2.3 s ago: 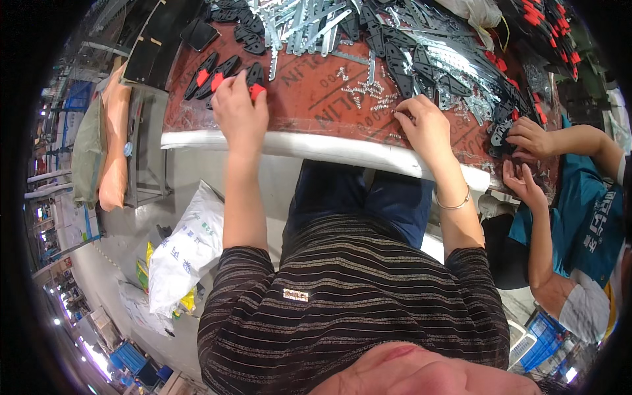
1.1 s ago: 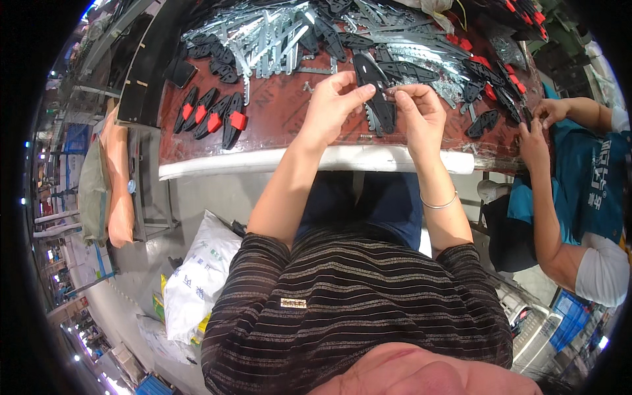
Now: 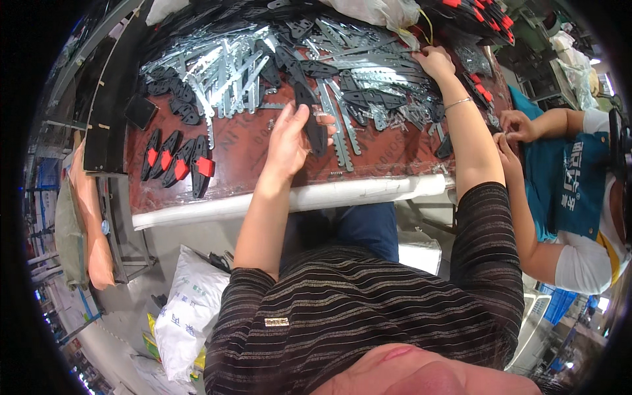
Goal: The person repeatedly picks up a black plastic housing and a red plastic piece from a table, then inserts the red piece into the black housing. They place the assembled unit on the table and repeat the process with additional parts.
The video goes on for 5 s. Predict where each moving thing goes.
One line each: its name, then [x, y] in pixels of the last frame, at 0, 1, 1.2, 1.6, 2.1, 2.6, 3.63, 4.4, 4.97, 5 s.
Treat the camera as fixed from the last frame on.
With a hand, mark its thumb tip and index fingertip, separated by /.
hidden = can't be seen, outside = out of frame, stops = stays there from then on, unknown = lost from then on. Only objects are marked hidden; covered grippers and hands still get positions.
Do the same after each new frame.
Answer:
black plastic housing: [311, 118] [329, 143] [328, 147] [328, 155] [327, 154] [341, 160] [337, 156] [201, 166] [198, 172] [198, 172]
red plastic piece: hidden [358, 154] [359, 161] [357, 165] [348, 164] [353, 173] [340, 165] [207, 169] stops
small metal spring: [321, 115] [344, 143] hidden hidden hidden hidden hidden hidden hidden hidden
left hand: [303, 105]/[312, 102] [336, 136]/[335, 122] [337, 141]/[335, 124] [337, 148]/[338, 131] [339, 155]/[342, 139] [360, 172]/[333, 122] [352, 170]/[333, 133] [216, 154]/[199, 144] [309, 74]/[292, 55] [305, 75]/[290, 56]
right hand: [414, 52]/[422, 53] [373, 155]/[367, 153] [374, 159]/[369, 158] [370, 164]/[365, 162] [363, 157]/[355, 154] [363, 118]/[340, 110] [349, 112]/[335, 125] [341, 164]/[340, 157] [349, 148]/[349, 142] [349, 147]/[350, 142]

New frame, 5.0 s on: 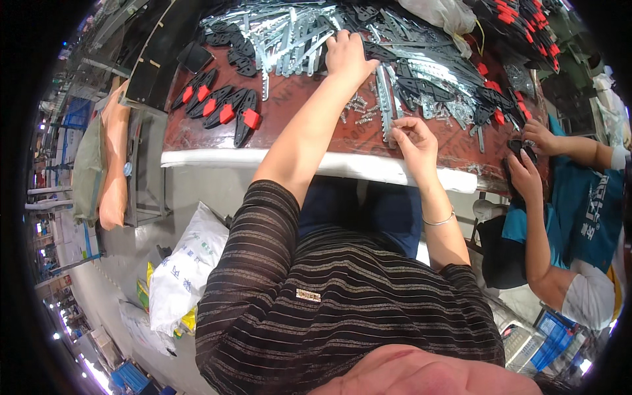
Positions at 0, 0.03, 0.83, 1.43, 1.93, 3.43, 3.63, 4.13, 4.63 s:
black plastic housing: [369, 49] [372, 51] [372, 116] [365, 109] [366, 103] [360, 134] [373, 139] [378, 150] [280, 113]
red plastic piece: hidden hidden hidden [479, 68] [487, 62] [379, 135] [390, 148] [379, 152] [285, 119]
small metal spring: [392, 124] [392, 125] [382, 120] [375, 115] hidden hidden hidden hidden hidden
left hand: [368, 58]/[356, 37] [364, 58]/[354, 38] [371, 125]/[370, 112] [370, 116]/[366, 95] [373, 108]/[369, 91] [373, 133]/[371, 113] [382, 139]/[381, 117] [389, 158]/[375, 113] [287, 119]/[270, 95]
right hand: [395, 130]/[396, 125] [395, 130]/[396, 125] [387, 123]/[391, 120] [434, 78]/[433, 75] [485, 62]/[494, 64] [379, 140]/[381, 121] [409, 99]/[394, 73] [389, 102]/[375, 114] [395, 102]/[395, 99]

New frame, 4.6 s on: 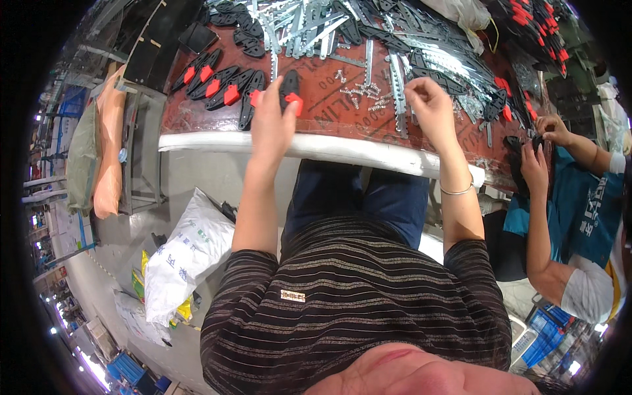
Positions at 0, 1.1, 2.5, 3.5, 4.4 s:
black plastic housing: [288, 97] [259, 99] stops
red plastic piece: [294, 103] [267, 100] stops
black plastic housing: hidden [250, 40] [387, 101] [378, 104] [377, 99]
red plastic piece: hidden hidden hidden [507, 110] [418, 102]
small metal spring: hidden [405, 92] [391, 111] [390, 105] [389, 98]
left hand: [295, 104]/[278, 77] [261, 50]/[242, 41] [379, 111]/[385, 95] [381, 98]/[383, 88] [380, 94]/[376, 82]
right hand: [407, 91]/[407, 88] [408, 97]/[411, 91] [395, 112]/[398, 110] [471, 86]/[472, 75] [426, 111]/[426, 103]

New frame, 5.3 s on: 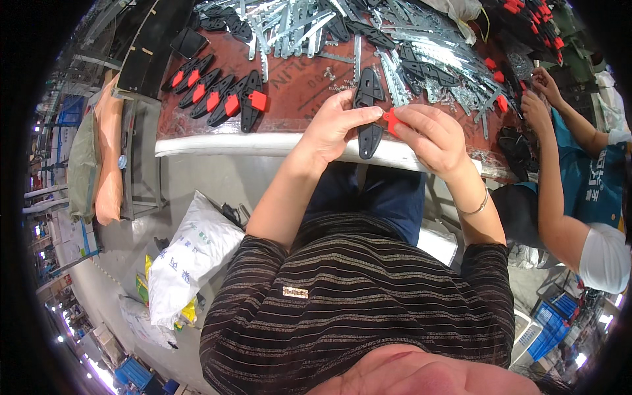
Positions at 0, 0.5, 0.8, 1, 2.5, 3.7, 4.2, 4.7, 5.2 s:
black plastic housing: [369, 113] [371, 111] [387, 117] [389, 123] [272, 99] stops
red plastic piece: [393, 121] [393, 119] [403, 136] [391, 127] [279, 100] stops
black plastic housing: hidden hidden hidden hidden [229, 20] [386, 90] [401, 114] [396, 115] [380, 113]
red plastic piece: hidden hidden hidden hidden hidden [508, 105] [508, 105] [490, 105] [472, 107]
small metal spring: hidden hidden hidden hidden [401, 82] [393, 99] [401, 108] [408, 116] [393, 113]
left hand: [378, 108]/[377, 100] [387, 114]/[387, 99] [402, 133]/[391, 90] [397, 134]/[384, 89] [251, 24]/[226, 25] [377, 115]/[375, 99] [379, 117]/[381, 99] [398, 115]/[400, 107] [387, 109]/[382, 102]
right hand: [406, 134]/[403, 123] [422, 106]/[420, 77] [404, 81]/[382, 71] [400, 80]/[389, 89] [404, 85]/[405, 75] [398, 105]/[401, 103] [407, 124]/[412, 109] [499, 99]/[510, 98] [462, 104]/[469, 99]

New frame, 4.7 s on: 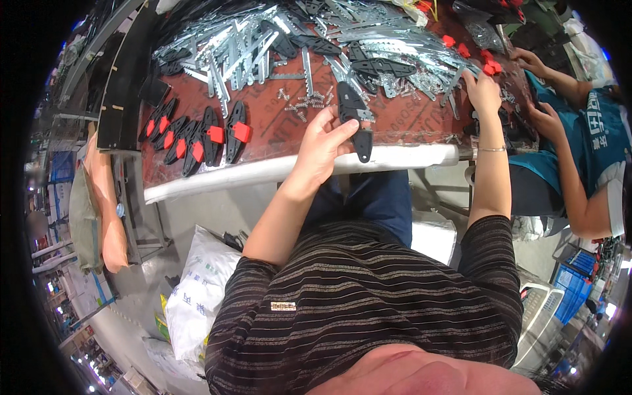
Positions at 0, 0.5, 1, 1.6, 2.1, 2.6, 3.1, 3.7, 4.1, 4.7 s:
black plastic housing: [354, 120] [335, 123] [329, 129] [335, 139] [342, 147] [193, 132] [182, 135] stops
red plastic piece: [448, 85] [430, 91] [358, 134] [356, 151] [344, 147] [202, 130] [188, 135] stops
black plastic housing: hidden hidden hidden hidden hidden hidden hidden [181, 69] [197, 52] [308, 93]
small metal spring: [365, 118] [349, 120] hidden hidden hidden hidden hidden hidden hidden hidden
small metal spring: hidden hidden hidden hidden hidden hidden hidden [343, 85] [345, 88] [335, 95]
left hand: [354, 120]/[356, 111] [341, 118]/[337, 111] [342, 128]/[332, 117] [351, 137]/[348, 119] [366, 157]/[334, 106] [204, 132]/[184, 119] [173, 124]/[158, 115] [183, 71]/[181, 57] [187, 44]/[194, 41] [330, 96]/[315, 79]
right hand: [466, 74]/[477, 70] [422, 91]/[428, 83] [356, 131]/[364, 121] [348, 102]/[326, 81] [340, 92]/[334, 106] [347, 100]/[350, 97] [337, 110]/[338, 104] [351, 90]/[345, 83] [349, 94]/[349, 87] [341, 94]/[339, 84]

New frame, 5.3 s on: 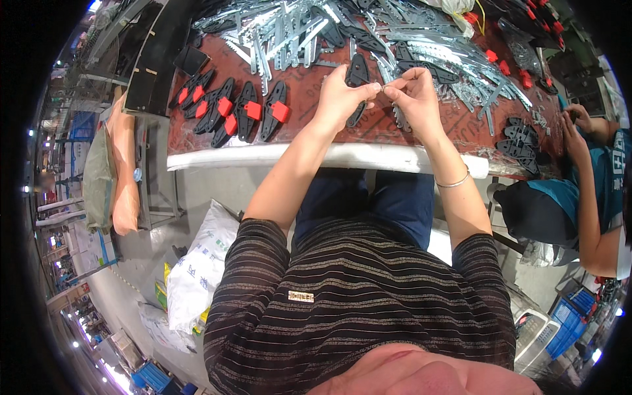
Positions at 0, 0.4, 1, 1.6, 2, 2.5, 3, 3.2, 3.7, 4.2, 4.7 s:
black plastic housing: [357, 89] [354, 84] [358, 85] [369, 96] [380, 96] [360, 104] [378, 106] [380, 110] [384, 110] [378, 114] [382, 122]
red plastic piece: hidden hidden hidden [492, 56] [492, 56] [492, 56] [492, 56] [492, 56] [502, 49] [412, 121] [419, 128]
small metal spring: [382, 88] [386, 87] [393, 86] [380, 95] [389, 94] [370, 103] hidden hidden hidden hidden hidden
left hand: [378, 85]/[367, 79] [374, 80]/[361, 77] [373, 73]/[365, 69] [367, 85]/[374, 70] [375, 88]/[379, 71] [352, 92]/[358, 84] [382, 101]/[379, 90] [389, 109]/[386, 95] [395, 109]/[389, 90] [392, 113]/[381, 94] [396, 125]/[388, 106]
right hand: [386, 88]/[403, 77] [392, 87]/[409, 75] [395, 90]/[414, 75] [387, 99]/[410, 84] [399, 97]/[426, 85] [558, 349]/[566, 350] [570, 256]/[573, 244] [521, 54]/[518, 47] [495, 47]/[498, 43] [405, 120]/[412, 112] [410, 124]/[412, 123]

